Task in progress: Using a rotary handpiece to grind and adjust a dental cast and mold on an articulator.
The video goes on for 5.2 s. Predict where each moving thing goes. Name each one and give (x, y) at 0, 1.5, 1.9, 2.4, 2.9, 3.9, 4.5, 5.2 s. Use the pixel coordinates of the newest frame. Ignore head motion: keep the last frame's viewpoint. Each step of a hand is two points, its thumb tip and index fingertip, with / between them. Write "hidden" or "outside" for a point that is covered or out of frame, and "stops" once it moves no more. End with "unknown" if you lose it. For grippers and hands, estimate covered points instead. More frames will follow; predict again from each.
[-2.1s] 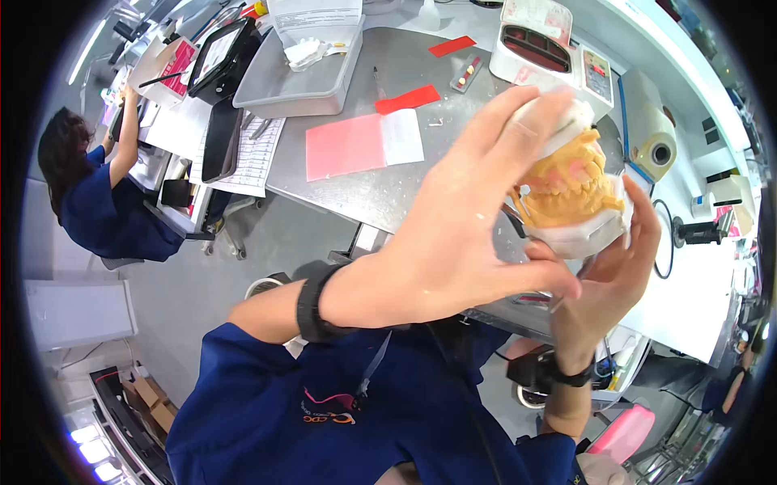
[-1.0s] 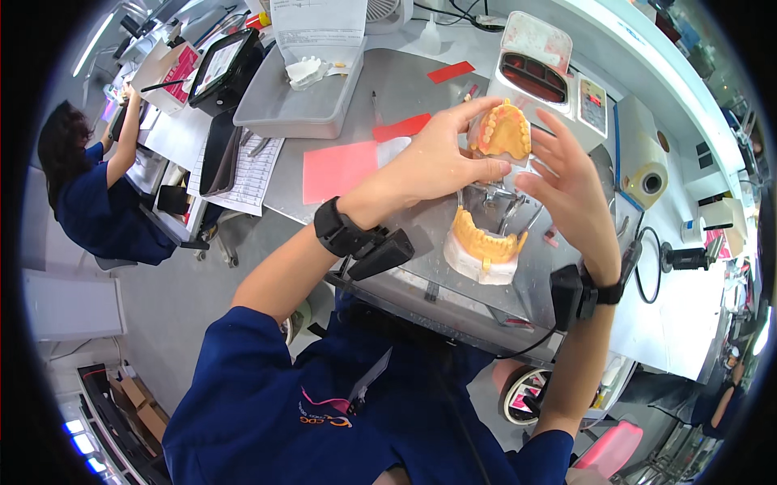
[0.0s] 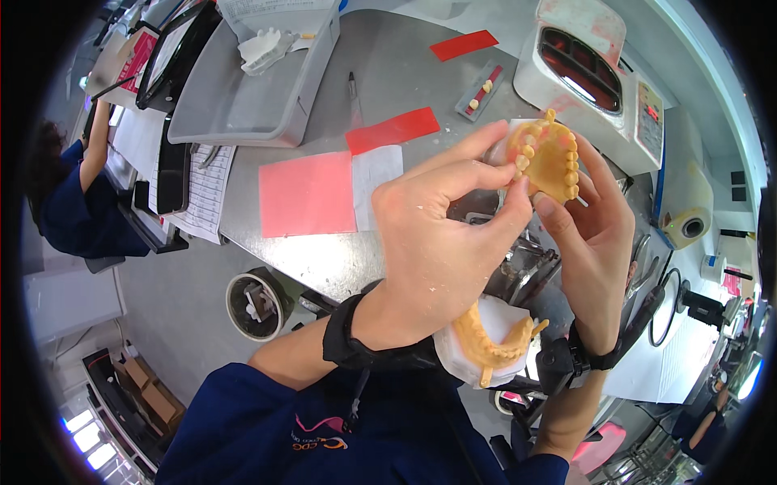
articulator with yellow dental casts: (516, 249) (515, 244) (516, 254) (533, 311) (511, 347) (499, 232) stops
black rotary handpiece: (640, 320) (640, 320) (640, 320) (640, 320) (640, 320) (640, 320) (568, 456) (631, 378)
left hand: (517, 190)/(512, 171) (443, 362)/(426, 263) (479, 375)/(470, 273) (459, 384)/(486, 288) (432, 384)/(474, 321) (407, 326)/(414, 242) (504, 478)/(496, 460) (598, 351)/(604, 353)
right hand: (540, 198)/(565, 133) (600, 147)/(573, 132) (582, 92)/(543, 146) (604, 386)/(607, 231) (493, 461)/(635, 291) (658, 279)/(669, 288) outside/(564, 460) (656, 397)/(644, 391)

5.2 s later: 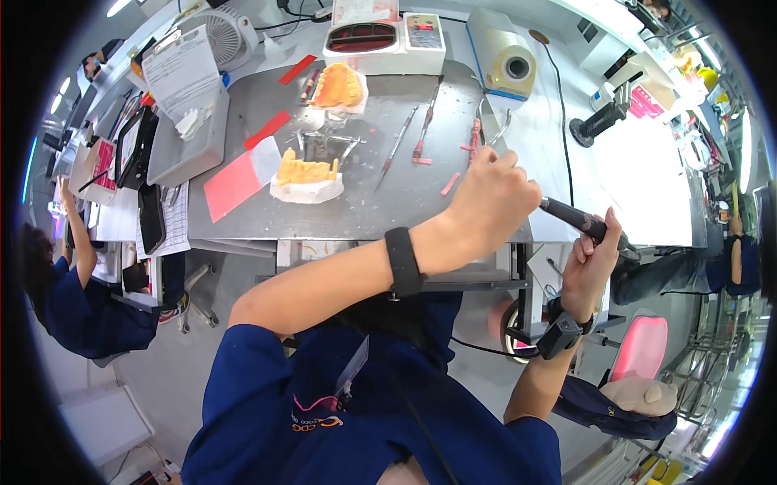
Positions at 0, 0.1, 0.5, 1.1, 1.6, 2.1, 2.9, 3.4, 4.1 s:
articulator with yellow dental casts: (321, 136) (321, 136) (321, 136) (321, 136) (321, 136) (321, 136) (321, 136) (327, 141) (281, 164)
black rotary handpiece: (585, 223) (586, 218) (598, 234) (565, 234) (565, 237) (562, 246) (580, 178) hidden hidden
long red articulating paper strip: (267, 130) (267, 130) (267, 130) (267, 130) (267, 130) (267, 130) (281, 125) (263, 175) (323, 183)
left hand: (504, 200)/(512, 199) (507, 190)/(515, 189) (493, 196)/(501, 191) (496, 177)/(493, 179) (499, 192)/(491, 194) (495, 265)/(521, 214) (274, 120)/(262, 123) (249, 176)/(247, 173) (322, 187)/(309, 158)
right hand: (616, 212)/(599, 218) (614, 206)/(601, 216) (633, 223)/(614, 228) (614, 225)/(593, 225) (613, 231)/(592, 232) (592, 229)/(573, 229) (558, 144)/(579, 143) (368, 52)/(367, 92) (340, 199)/(364, 106)

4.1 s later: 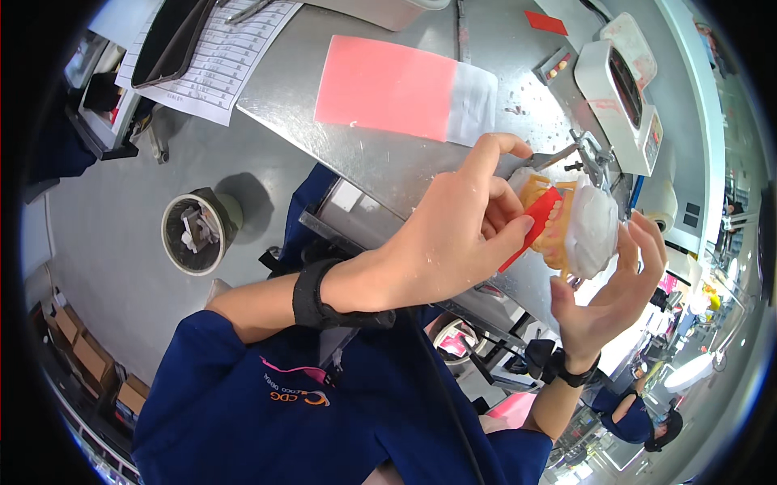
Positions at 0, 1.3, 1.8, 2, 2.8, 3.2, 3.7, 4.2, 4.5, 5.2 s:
articulator with yellow dental casts: (568, 218) (638, 211) (603, 198) (590, 199) (589, 189) (590, 189) (589, 188) (590, 190) (597, 185) (590, 213)
black rotary handpiece: hidden hidden (614, 303) (645, 318) (635, 241) (634, 244) (635, 243) (635, 243) (647, 309) (614, 304)
long red articulating paper strip: (532, 226) hidden (459, 165) stops
metal grinding bur: hidden hidden hidden hidden (605, 168) (604, 168) (601, 168) (601, 168) (605, 242) (592, 339)
left hand: (527, 229)/(523, 163) (578, 151)/(658, 129) (594, 170)/(642, 147) (581, 177)/(624, 146) (593, 163)/(613, 144) (594, 165)/(614, 145) (582, 162)/(617, 141) (584, 162)/(617, 142) (608, 168)/(620, 141) (602, 236)/(625, 153)
right hand: (548, 277)/(633, 225) (675, 215)/(665, 174) (609, 306)/(606, 311) (643, 310)/(643, 306) (613, 210)/(628, 203) (610, 207)/(627, 203) (608, 208)/(624, 203) (607, 207)/(624, 203) (636, 286)/(633, 288) (512, 305)/(586, 240)

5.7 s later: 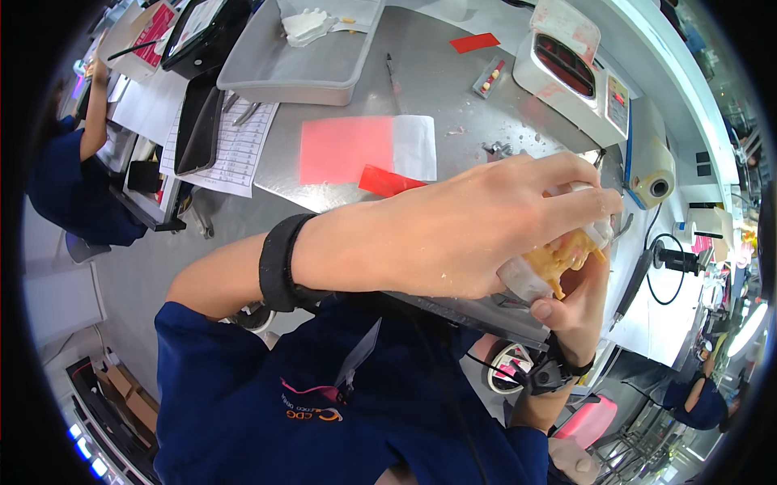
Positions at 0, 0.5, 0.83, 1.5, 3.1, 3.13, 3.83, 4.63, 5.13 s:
articulator with yellow dental casts: (556, 240) (515, 221) (508, 218) (512, 227) (523, 188) (523, 189) (522, 178) stops
black rotary handpiece: (634, 285) (634, 285) hidden hidden (670, 275) (673, 274) (600, 157) (603, 167) (602, 173)
long red articulating paper strip: (391, 183) (391, 183) (420, 204) (456, 229) (394, 231) stops
metal grinding bur: (611, 327) hidden hidden hidden hidden hidden (549, 125) (545, 128) (541, 140)
left hand: (532, 258)/(615, 214) (401, 191)/(411, 168) (402, 188)/(412, 172) (468, 238)/(459, 183) (541, 156)/(561, 107) (540, 155)/(560, 104) (534, 144)/(544, 108) stops
right hand: (552, 298)/(587, 185) (473, 265)/(559, 214) (490, 275)/(578, 205) (491, 274)/(585, 192) (659, 262)/(658, 269) (660, 251)/(660, 260) (577, 151)/(591, 144) (574, 156)/(588, 146) (565, 163)/(584, 151)

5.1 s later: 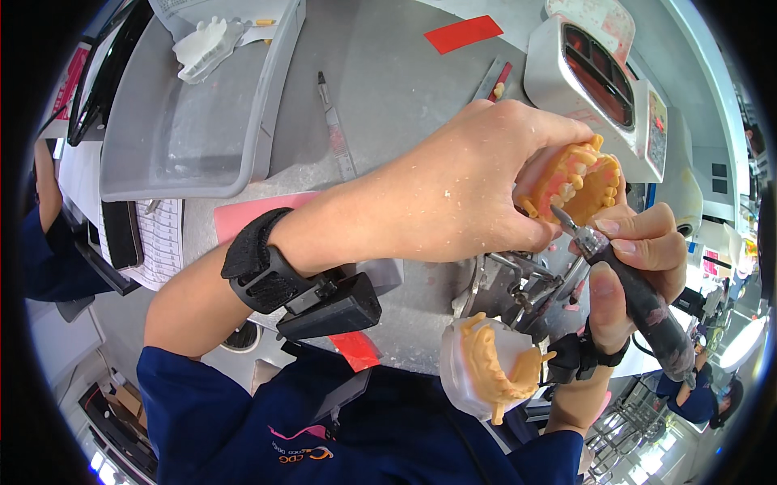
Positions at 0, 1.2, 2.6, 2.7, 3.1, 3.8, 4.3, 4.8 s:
articulator with yellow dental casts: (526, 279) (520, 268) (518, 322) (515, 305) (522, 325) (530, 330) (513, 334) (554, 327)
black rotary handpiece: (639, 301) (639, 335) stops
long red articulating paper strip: (356, 349) (356, 349) (356, 349) (362, 357) (438, 353) (457, 339) (443, 331) hidden
left hand: (549, 225)/(568, 162) (528, 239)/(564, 128) (369, 375)/(413, 361) (345, 346)/(364, 329) (421, 351)/(414, 328) (463, 346)/(453, 283) (455, 338)/(447, 276) (597, 303)/(695, 304)
right hand: (595, 279)/(622, 247) (630, 344)/(648, 333) (472, 377)/(594, 297) (467, 354)/(582, 296) (500, 389)/(632, 297) (494, 360)/(600, 331) (494, 360)/(604, 329) (653, 302)/(673, 297)

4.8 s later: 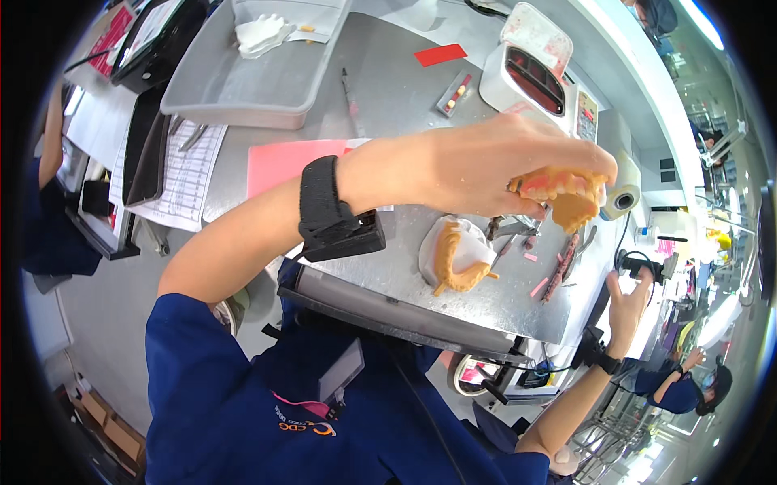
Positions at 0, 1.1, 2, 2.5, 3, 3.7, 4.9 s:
articulator with yellow dental casts: (510, 224) (488, 209) (487, 212) (487, 208) (486, 210) (485, 209) (544, 273)
black rotary handpiece: (600, 303) (574, 212) (575, 213) (567, 220) (569, 222) (624, 310) (613, 324)
metal grinding bur: hidden (514, 171) (514, 176) (507, 180) (507, 181) hidden (589, 359)
left hand: (540, 209)/(609, 181) (502, 178)/(516, 128) (500, 178)/(517, 130) (499, 177)/(519, 131) (499, 178)/(518, 131) (509, 156)/(505, 126) (500, 290)/(598, 242)
right hand: (611, 270)/(631, 267) (544, 192)/(563, 183) (548, 197)/(562, 185) (532, 202)/(553, 191) (535, 202)/(553, 192) (609, 297)/(610, 298) (565, 336)/(561, 230)

